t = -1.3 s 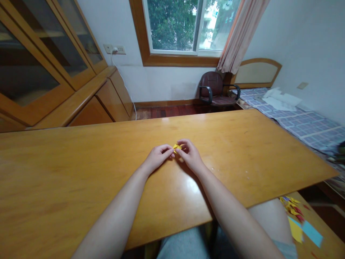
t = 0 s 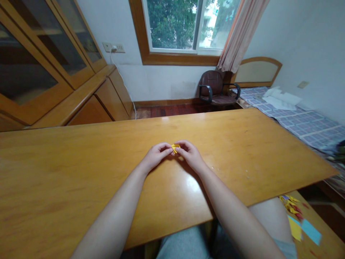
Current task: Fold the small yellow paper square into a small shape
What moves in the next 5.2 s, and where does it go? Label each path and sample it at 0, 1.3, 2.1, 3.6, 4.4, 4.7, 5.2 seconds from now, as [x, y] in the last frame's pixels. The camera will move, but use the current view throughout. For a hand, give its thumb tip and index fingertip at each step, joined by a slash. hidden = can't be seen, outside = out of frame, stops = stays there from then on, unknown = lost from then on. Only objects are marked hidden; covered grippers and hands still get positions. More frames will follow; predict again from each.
right hand: [176, 149]/[175, 145] [177, 149]/[175, 146] [176, 150]/[174, 147] [174, 152]/[174, 151] stops

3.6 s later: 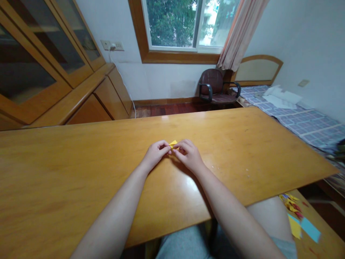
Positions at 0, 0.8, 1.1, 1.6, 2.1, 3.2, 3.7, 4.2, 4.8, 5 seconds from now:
left hand: [171, 148]/[169, 151] [173, 150]/[172, 153] [173, 150]/[171, 153] [173, 149]/[175, 145] [173, 149]/[173, 146] [173, 147]/[169, 146] stops

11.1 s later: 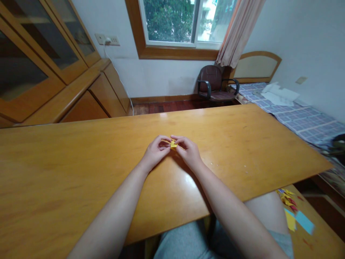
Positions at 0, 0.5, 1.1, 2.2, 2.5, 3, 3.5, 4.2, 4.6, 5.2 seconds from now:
right hand: [177, 147]/[175, 145] [176, 147]/[174, 146] [177, 146]/[175, 145] [175, 146]/[173, 144] [175, 146]/[173, 145] [175, 144]/[174, 145] [176, 143]/[175, 145] [180, 140]/[174, 143] [177, 145]/[174, 142] [174, 147]/[173, 144]

